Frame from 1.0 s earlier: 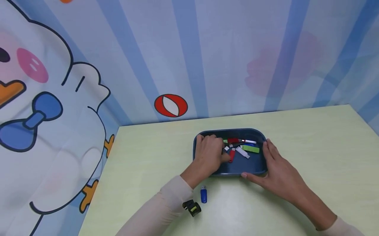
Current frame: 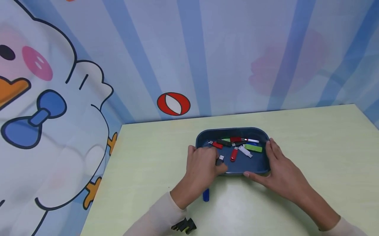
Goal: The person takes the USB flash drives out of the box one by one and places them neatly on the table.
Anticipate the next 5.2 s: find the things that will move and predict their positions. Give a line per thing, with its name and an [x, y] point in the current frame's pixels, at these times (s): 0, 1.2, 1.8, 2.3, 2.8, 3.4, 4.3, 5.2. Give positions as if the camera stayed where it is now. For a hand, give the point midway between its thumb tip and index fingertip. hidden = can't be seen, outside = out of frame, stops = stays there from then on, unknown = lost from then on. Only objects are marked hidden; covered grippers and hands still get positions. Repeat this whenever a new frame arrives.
black USB flash drive: [220, 161] [218, 186] [217, 189] [221, 191] [223, 192] hidden hidden hidden
left hand: [218, 163] [216, 186] [215, 188] [216, 188] [217, 188] [217, 188] [217, 188] [218, 183]

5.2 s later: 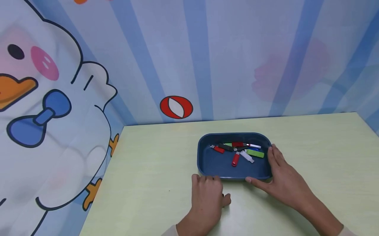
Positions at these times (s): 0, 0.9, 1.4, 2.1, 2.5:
left hand: [219, 187] [214, 159] [213, 147] [218, 147] [219, 149]

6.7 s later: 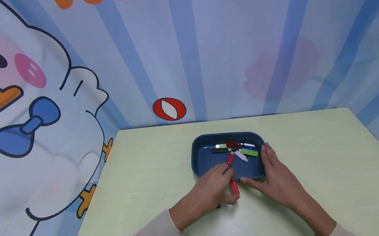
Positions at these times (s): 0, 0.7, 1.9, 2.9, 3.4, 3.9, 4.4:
red USB flash drive: [235, 187] [231, 197] [227, 200] stops
left hand: [233, 181] [229, 191] [224, 195] [230, 189] [221, 165] [219, 154] [216, 150]

